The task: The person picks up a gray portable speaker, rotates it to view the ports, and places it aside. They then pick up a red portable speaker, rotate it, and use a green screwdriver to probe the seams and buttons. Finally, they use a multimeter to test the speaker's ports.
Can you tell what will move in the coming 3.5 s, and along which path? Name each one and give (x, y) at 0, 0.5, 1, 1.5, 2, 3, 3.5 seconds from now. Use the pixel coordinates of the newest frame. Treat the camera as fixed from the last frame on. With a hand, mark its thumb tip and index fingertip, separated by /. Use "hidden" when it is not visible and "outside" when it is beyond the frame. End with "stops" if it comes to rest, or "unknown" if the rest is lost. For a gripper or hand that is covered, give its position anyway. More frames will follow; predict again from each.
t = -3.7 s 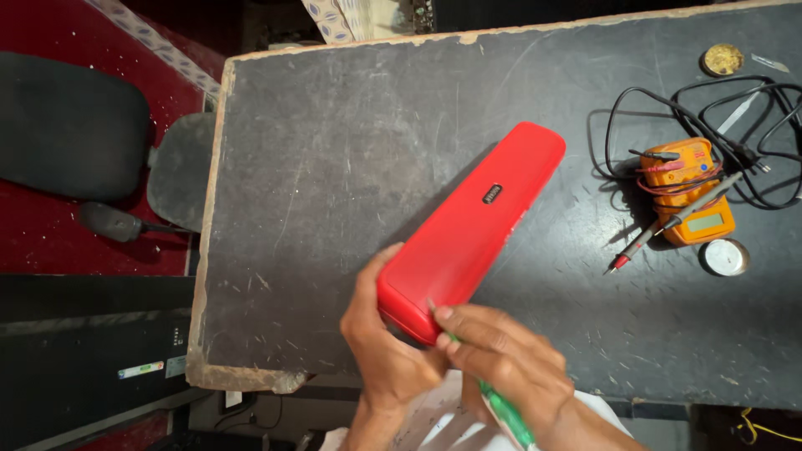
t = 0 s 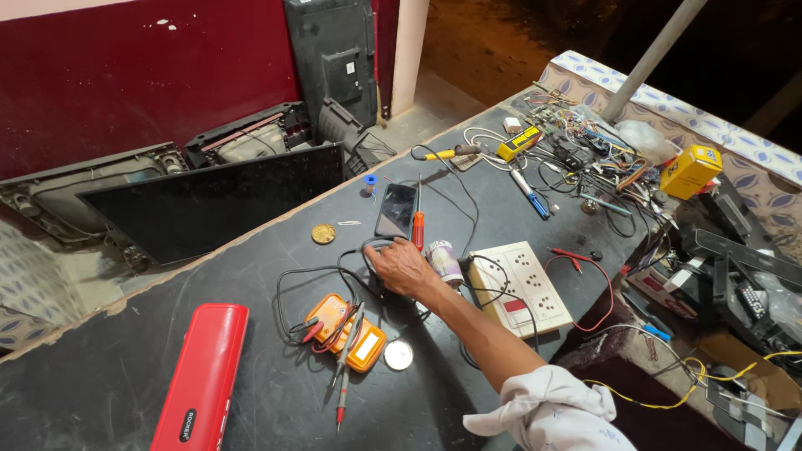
red portable speaker: hidden hidden outside outside (179, 446) (184, 435) (185, 433)
thin metal pry tool: hidden (361, 232) (326, 352) outside outside outside outside
right hand: (386, 268)/(378, 258) (362, 239)/(361, 234) (307, 371)/(319, 334) outside outside outside outside

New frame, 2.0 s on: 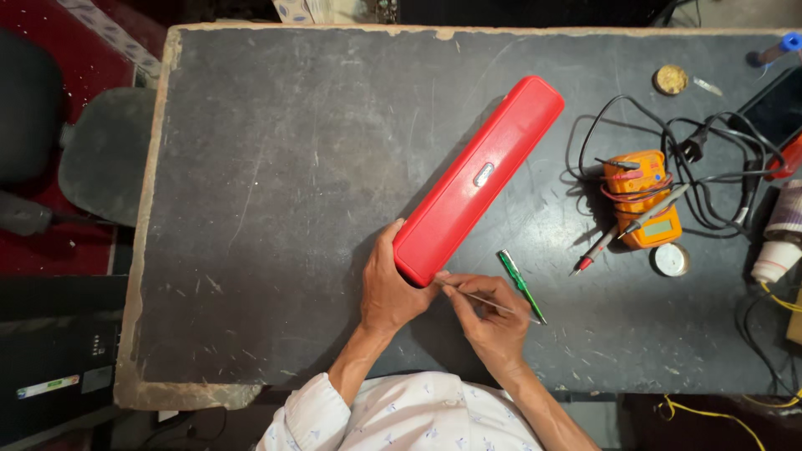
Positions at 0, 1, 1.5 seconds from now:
thin metal pry tool: (491, 303) (480, 298) (473, 289)
right hand: (452, 290)/(462, 290) (443, 286)/(452, 286) (441, 282)/(448, 281)

